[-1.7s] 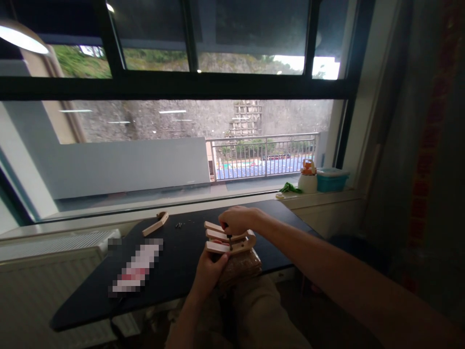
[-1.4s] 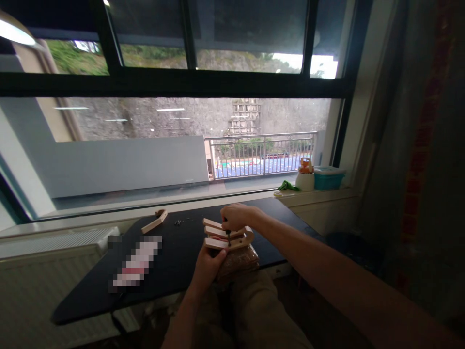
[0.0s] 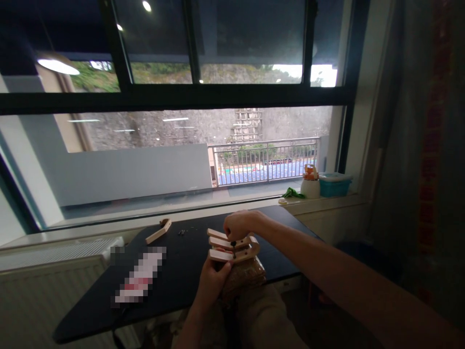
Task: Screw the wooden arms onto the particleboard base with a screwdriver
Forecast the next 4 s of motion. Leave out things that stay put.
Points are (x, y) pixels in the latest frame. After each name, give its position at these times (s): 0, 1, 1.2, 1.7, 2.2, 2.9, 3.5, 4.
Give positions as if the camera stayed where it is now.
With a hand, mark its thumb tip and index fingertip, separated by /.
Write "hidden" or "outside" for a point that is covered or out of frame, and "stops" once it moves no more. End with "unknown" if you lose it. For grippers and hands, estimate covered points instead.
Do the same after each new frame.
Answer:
right hand: (233, 240)/(229, 239) (233, 241)/(232, 240) (231, 239)/(233, 238) (229, 241)/(229, 237) (229, 239)/(228, 237) (232, 238)/(229, 236) (222, 242)/(224, 237) (227, 237)/(228, 235)

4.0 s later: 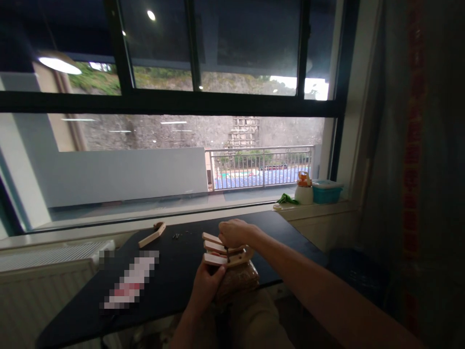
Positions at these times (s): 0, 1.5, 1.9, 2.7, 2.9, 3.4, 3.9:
right hand: (223, 240)/(223, 238) (226, 245)/(225, 241) (226, 245)/(224, 240) (234, 245)/(230, 244) (231, 246)/(229, 244) (227, 242)/(231, 237) (222, 243)/(222, 240)

